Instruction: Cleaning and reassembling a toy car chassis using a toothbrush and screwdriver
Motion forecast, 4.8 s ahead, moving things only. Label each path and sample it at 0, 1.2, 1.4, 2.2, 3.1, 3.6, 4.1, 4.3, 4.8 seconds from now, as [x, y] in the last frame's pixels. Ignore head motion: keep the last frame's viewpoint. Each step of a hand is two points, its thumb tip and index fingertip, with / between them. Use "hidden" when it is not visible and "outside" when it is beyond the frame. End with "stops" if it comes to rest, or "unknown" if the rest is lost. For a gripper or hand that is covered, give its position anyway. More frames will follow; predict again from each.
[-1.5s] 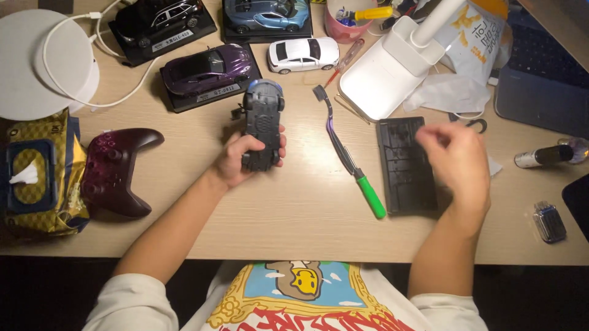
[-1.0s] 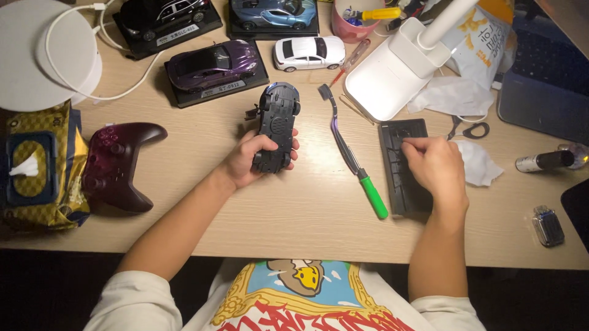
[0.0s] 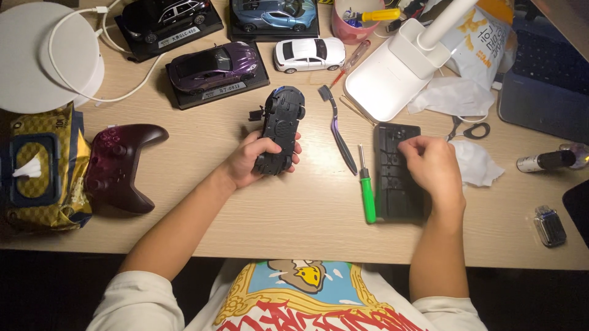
black plastic display base tray: [399, 173] [390, 177] [390, 178] [388, 182] [390, 188] [395, 185] [395, 178] stops
right hand: [403, 147]/[401, 148] [390, 161]/[388, 156] [391, 158]/[388, 156] [392, 168]/[391, 162] [395, 171]/[394, 167] [402, 171]/[402, 166] [408, 161]/[408, 165] [412, 156]/[411, 160] [392, 142]/[391, 140]

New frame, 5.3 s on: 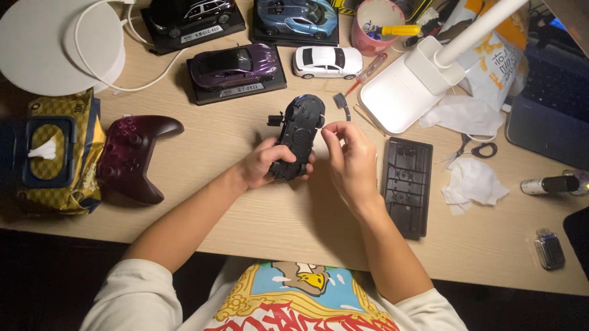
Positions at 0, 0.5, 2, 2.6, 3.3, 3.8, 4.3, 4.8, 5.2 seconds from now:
left hand: [297, 158]/[306, 151] [298, 156]/[307, 150] [299, 159]/[312, 154] [298, 160]/[321, 150] [299, 164]/[323, 153] [300, 163]/[323, 153] [299, 164]/[323, 153] [300, 163]/[322, 152] [305, 164]/[313, 157]
right hand: [325, 130]/[326, 133] [315, 142]/[314, 143] [314, 144]/[317, 147] [428, 164]/[423, 157] [417, 175]/[412, 167] [414, 178]/[419, 182] [413, 179]/[420, 183] [428, 159]/[429, 161] [325, 152]/[319, 150]

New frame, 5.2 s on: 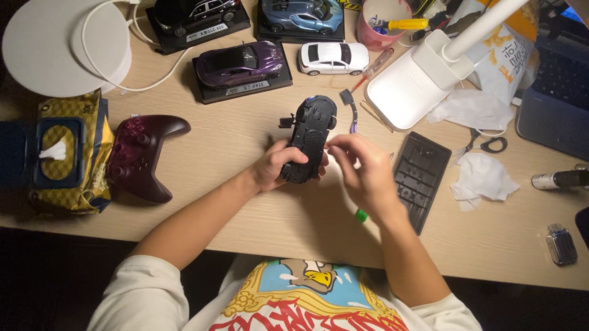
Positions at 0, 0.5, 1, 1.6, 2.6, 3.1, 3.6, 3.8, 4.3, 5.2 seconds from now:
green-handled screwdriver: [370, 198] [370, 198] [370, 198] [370, 198] [370, 198] [372, 188] [373, 192] [410, 159] [405, 133] [365, 122]
left hand: [311, 160]/[318, 153] [308, 158]/[305, 153] [315, 159]/[308, 153] [312, 161]/[309, 155] [313, 162]/[320, 154] [302, 148]/[320, 140] stops
right hand: [330, 148]/[325, 146] [300, 136]/[299, 133] [301, 135]/[304, 133] [303, 135]/[307, 133] [332, 125]/[342, 112] [370, 209]/[358, 209] [383, 197]/[371, 187] [404, 171]/[411, 151] [389, 152]/[403, 135] [356, 136]/[362, 121]

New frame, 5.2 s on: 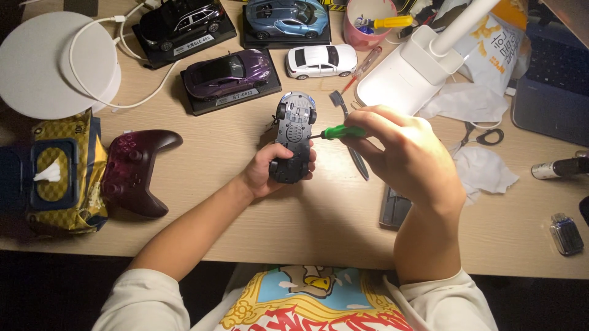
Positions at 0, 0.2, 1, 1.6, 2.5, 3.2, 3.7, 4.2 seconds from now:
right hand: [344, 140]/[349, 125] [345, 139]/[350, 125] [349, 139]/[361, 144] [342, 138]/[358, 132] [342, 134]/[369, 126] [341, 131]/[372, 135] [343, 143]/[353, 118] [337, 136]/[363, 133]

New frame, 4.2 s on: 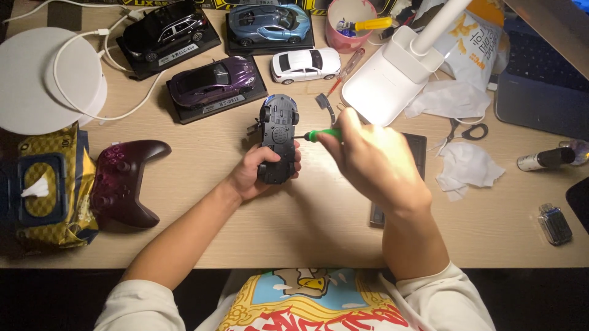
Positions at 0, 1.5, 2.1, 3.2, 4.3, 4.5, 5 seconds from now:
green-handled screwdriver: [321, 135] [321, 140] [322, 143] [316, 144] [304, 140] stops
right hand: [321, 138]/[347, 134] [325, 137]/[356, 140] [326, 147]/[355, 142] [319, 155]/[328, 143] [306, 148]/[302, 136] [308, 149]/[307, 136] [304, 144]/[336, 135]

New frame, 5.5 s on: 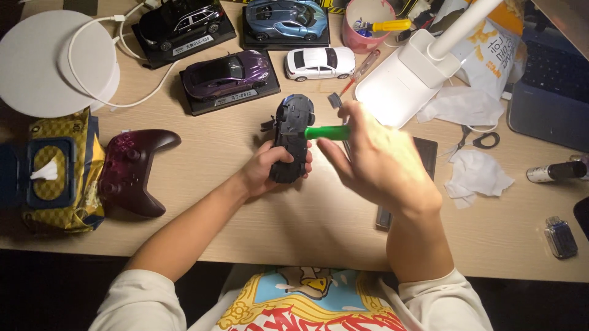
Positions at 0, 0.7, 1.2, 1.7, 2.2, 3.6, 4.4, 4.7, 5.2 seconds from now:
green-handled screwdriver: [320, 133] [321, 136] [318, 137] [320, 133] [319, 142] [318, 136] [319, 139] [312, 150] [324, 142]
left hand: [292, 159]/[310, 147] [293, 159]/[310, 150] [295, 162]/[311, 152] [293, 158]/[309, 148] [296, 160]/[309, 161] [293, 159]/[307, 152] [293, 158]/[307, 158] stops
right hand: [320, 142]/[342, 113] [334, 146]/[341, 130] [319, 133]/[351, 131] [331, 138]/[340, 124] [313, 148]/[350, 145] [325, 148]/[332, 132] [319, 148]/[341, 137] [311, 164]/[323, 148] [324, 154]/[337, 131]

